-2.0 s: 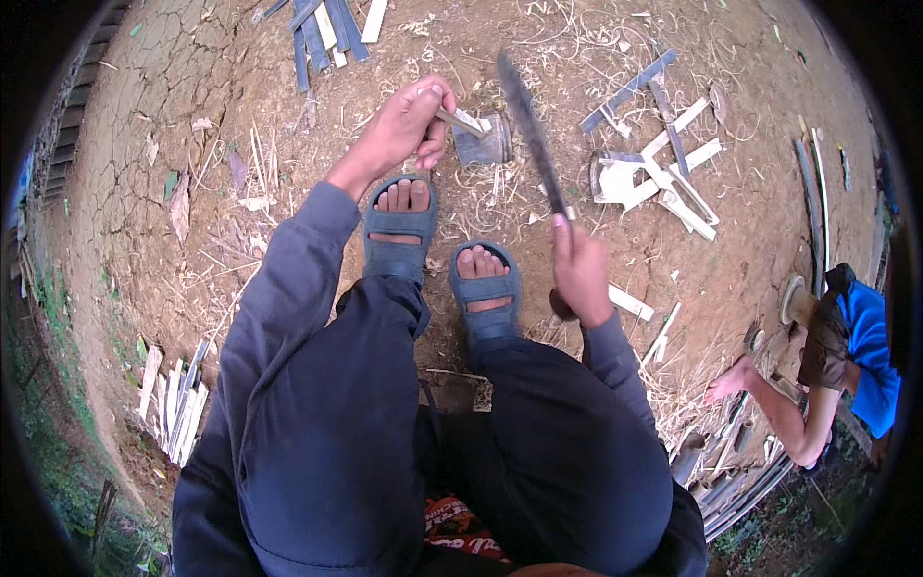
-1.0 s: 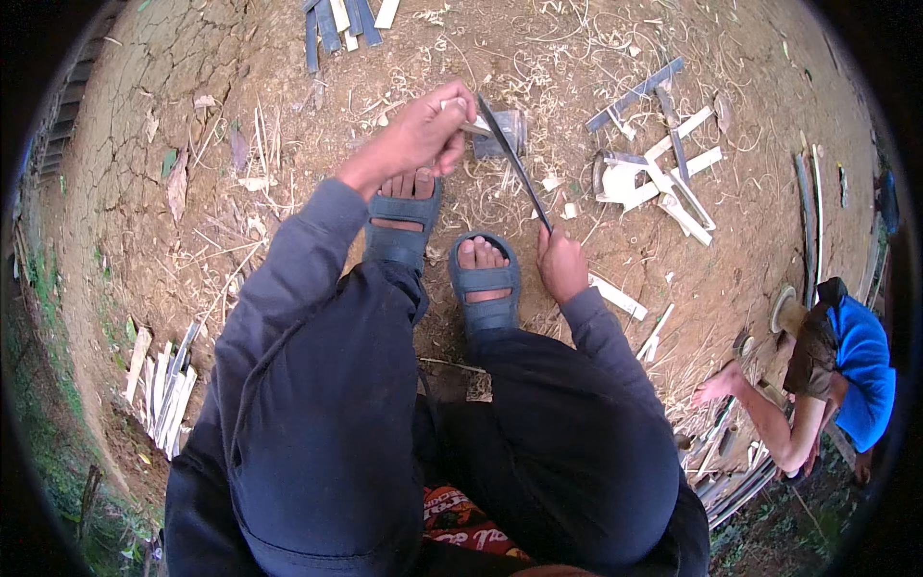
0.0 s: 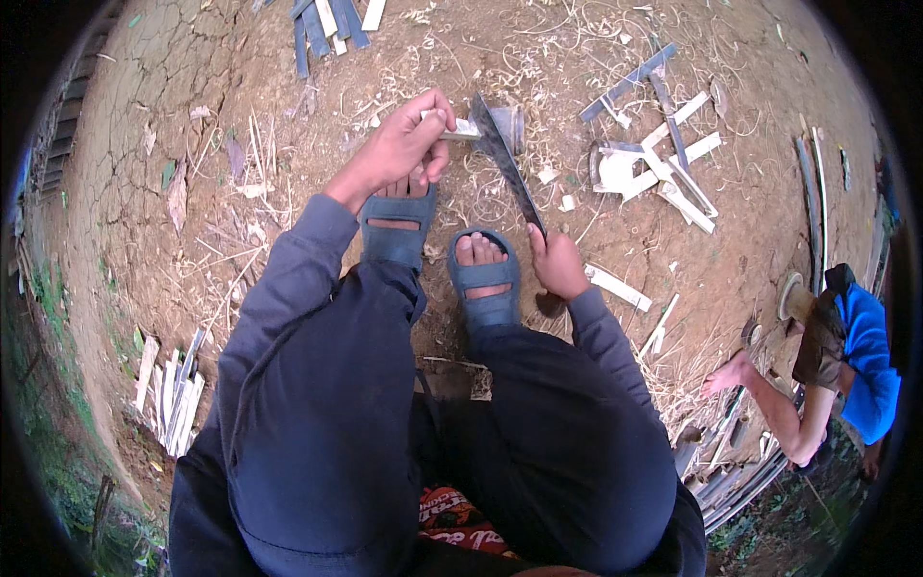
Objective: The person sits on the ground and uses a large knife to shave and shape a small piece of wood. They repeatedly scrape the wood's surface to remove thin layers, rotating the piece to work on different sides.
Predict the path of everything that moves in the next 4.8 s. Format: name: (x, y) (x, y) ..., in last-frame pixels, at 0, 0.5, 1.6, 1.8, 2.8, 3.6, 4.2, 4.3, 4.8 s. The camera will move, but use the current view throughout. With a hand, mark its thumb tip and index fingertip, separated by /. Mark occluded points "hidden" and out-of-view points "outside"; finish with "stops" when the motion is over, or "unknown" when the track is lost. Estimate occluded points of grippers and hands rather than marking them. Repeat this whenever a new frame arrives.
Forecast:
large dark machete: (516, 182) (544, 183) (537, 181) (551, 174) (531, 177) (528, 216) (515, 155) (519, 166) (523, 166)
flat bamboo strip: (456, 127) (510, 116) (495, 111) (501, 118) (460, 155) (466, 153) (474, 145) (480, 140) (491, 141)
left hand: (442, 111)/(450, 129) (500, 93)/(505, 117) (485, 83)/(493, 106) (502, 94)/(504, 116) (444, 173)/(448, 165) (453, 170)/(448, 178) (467, 158)/(462, 166) (475, 151)/(467, 161) (487, 153)/(467, 148)
right hand: (530, 232)/(534, 256) (555, 241)/(556, 261) (548, 231)/(551, 246) (569, 229)/(569, 250) (546, 239)/(552, 253) (541, 247)/(551, 253) (536, 229)/(545, 240) (541, 230)/(549, 241) (547, 231)/(555, 242)

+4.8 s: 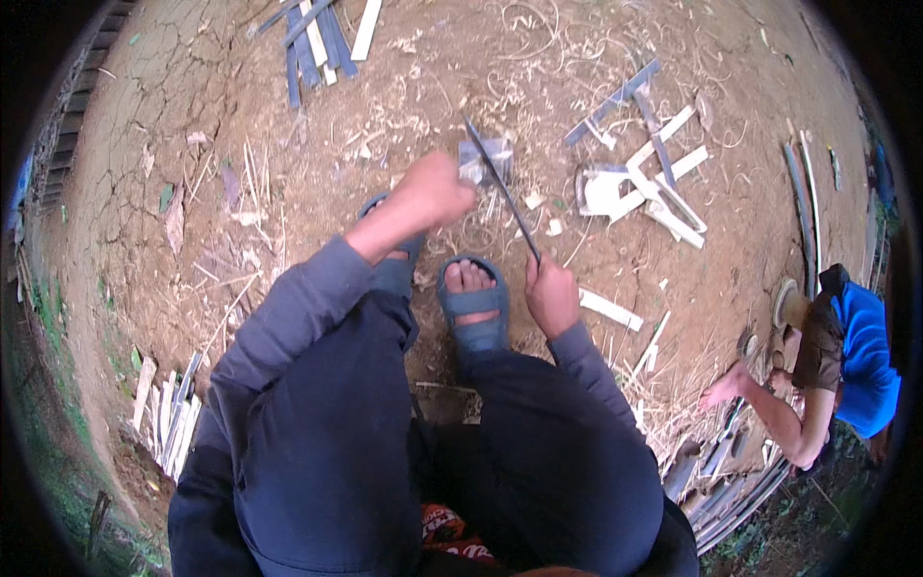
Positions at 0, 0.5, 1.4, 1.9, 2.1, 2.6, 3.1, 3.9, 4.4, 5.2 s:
large dark machete: (505, 193) (510, 209) (508, 200) (502, 197) (498, 190) (511, 175) (514, 180) (517, 200) (512, 200) (540, 197)
flat bamboo strip: (470, 172) (460, 172) (457, 161) (457, 160) (455, 160) (456, 157) (457, 163) (466, 160) (459, 163) (458, 151)
left hand: (466, 184)/(448, 179) (456, 183)/(436, 196) (443, 159)/(457, 174) (443, 165)/(457, 181) (439, 163)/(453, 179) (444, 162)/(453, 177) (448, 164)/(455, 180) (458, 164)/(464, 181) (445, 163)/(457, 178) (441, 166)/(456, 175)

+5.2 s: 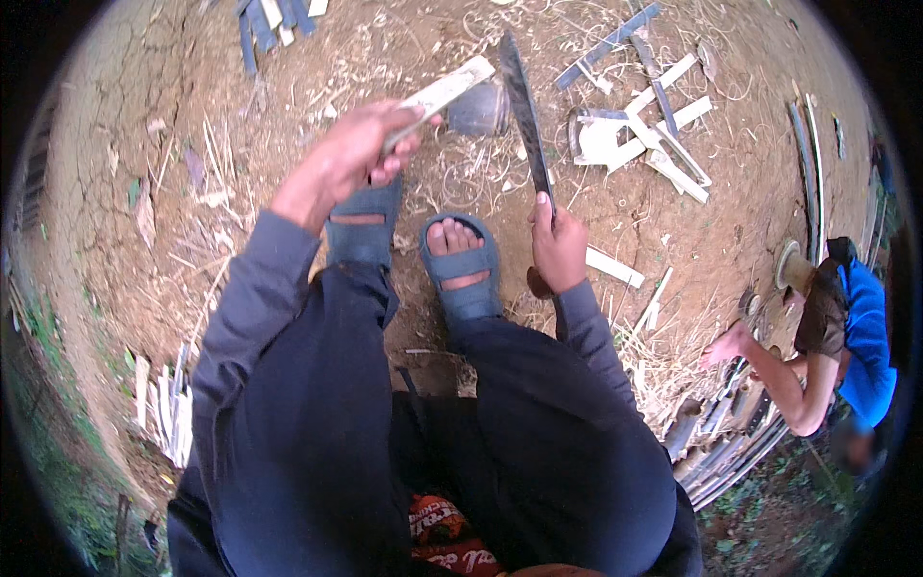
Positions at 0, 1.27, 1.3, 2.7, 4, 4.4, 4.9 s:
large dark machete: (532, 144) (549, 65) (527, 66) (393, 155) (429, 116) (627, 76) (588, 73)
flat bamboo strip: (436, 97) (461, 111) (463, 113) (479, 128) (506, 102) (488, 86) (455, 84)
left hand: (416, 115)/(435, 124) (465, 134)/(478, 143) (464, 132)/(476, 143) (463, 165)/(479, 173) (486, 166)/(492, 192) (477, 94)/(508, 124) (406, 127)/(377, 124)
right hand: (538, 198)/(538, 220) (528, 149)/(528, 127) (529, 155)/(532, 129) (479, 179)/(502, 173) (502, 151)/(541, 145) (605, 146)/(590, 186) (529, 159)/(525, 159)

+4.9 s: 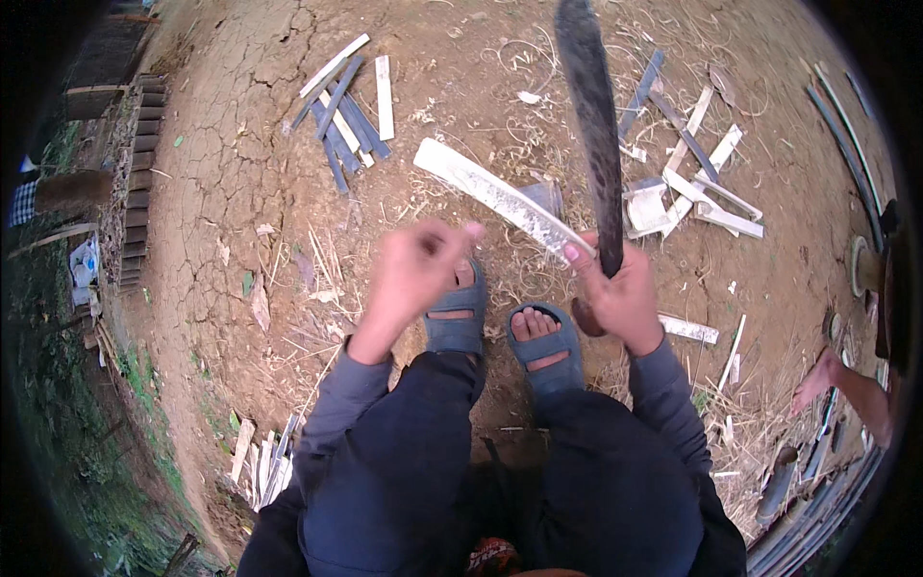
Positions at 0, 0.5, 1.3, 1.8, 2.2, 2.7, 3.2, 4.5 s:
large dark machete: (603, 159) (585, 171) (460, 253) (472, 266) (529, 180) (484, 263) (504, 216) hidden
flat bamboo strip: (502, 198) (539, 267) (525, 227) (546, 224) (533, 229) (519, 227) (512, 242) (496, 219)
left hand: (471, 239)/(451, 237) (493, 304)/(484, 295) (512, 283)/(503, 293) (523, 281)/(515, 285) (516, 289)/(517, 295) (491, 287)/(496, 287) (498, 301)/(501, 299) (479, 264)/(504, 278)
right hand: (570, 250)/(571, 249) (610, 260)/(611, 250) (544, 276)/(554, 276) (564, 266)/(565, 263) (596, 244)/(594, 244) (570, 268)/(570, 265) (574, 271)/(577, 270) (585, 249)/(589, 248)

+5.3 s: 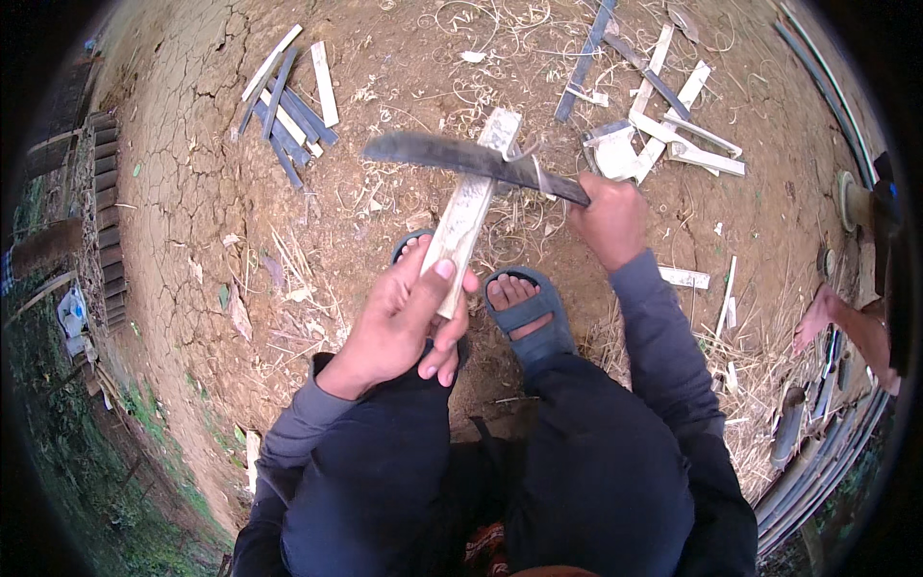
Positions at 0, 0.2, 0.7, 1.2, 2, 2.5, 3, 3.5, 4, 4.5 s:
large dark machete: (490, 164) (476, 148) (584, 121) (672, 110) (548, 142) (393, 248) (406, 248) (698, 107) (425, 196) (377, 291)
flat bamboo strip: (467, 211) (463, 197) (472, 207) (470, 205) (491, 198) (478, 182) (481, 187) (434, 216) (465, 218) (472, 221)
left hand: (440, 256)/(470, 281) (446, 248)/(474, 272) (447, 270)/(473, 291) (430, 274)/(461, 289) (485, 254)/(505, 275) (478, 247)/(477, 244) (468, 272)/(473, 254) (440, 274)/(448, 297) (468, 252)/(488, 264) (469, 280)/(477, 291)
right hand: (576, 200)/(585, 196) (563, 215)/(571, 212) (573, 191)/(574, 183) (637, 155)/(643, 168) (509, 177)/(486, 193) (455, 280)/(490, 252) (468, 274)/(520, 241) (698, 153)/(693, 190) (497, 240)/(526, 239) (458, 306)/(495, 267)

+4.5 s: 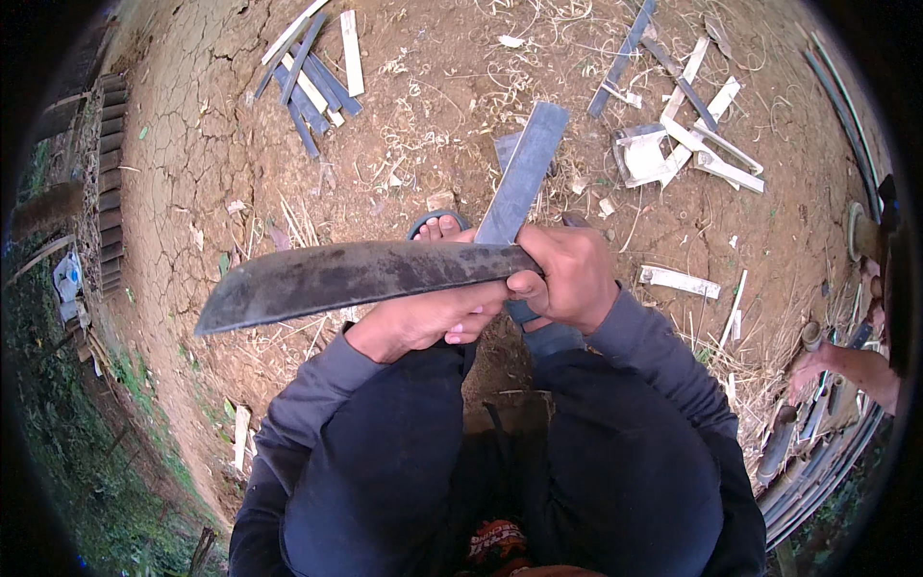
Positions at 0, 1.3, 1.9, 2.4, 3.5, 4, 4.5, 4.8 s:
large dark machete: (404, 268) (411, 280) (624, 76) (529, 164) (448, 248) (475, 184) (523, 125) (600, 89)
flat bamboo strip: (511, 205) (518, 203) (558, 283) (438, 162) (521, 194) (507, 191) (527, 206) (507, 200)
left hand: (501, 265)/(508, 278) (517, 303)/(517, 298) (502, 341)/(496, 326) (457, 181)/(508, 185) (507, 256)/(489, 248) (506, 247)/(491, 252) (517, 255)/(500, 259) (503, 263)/(491, 272)
right hand: (493, 291)/(528, 255) (498, 302)/(544, 263) (632, 123)/(637, 157) (507, 256)/(510, 261) (533, 262)/(551, 253) (583, 197)/(584, 205) (604, 182)/(606, 187) (642, 161)/(645, 163)

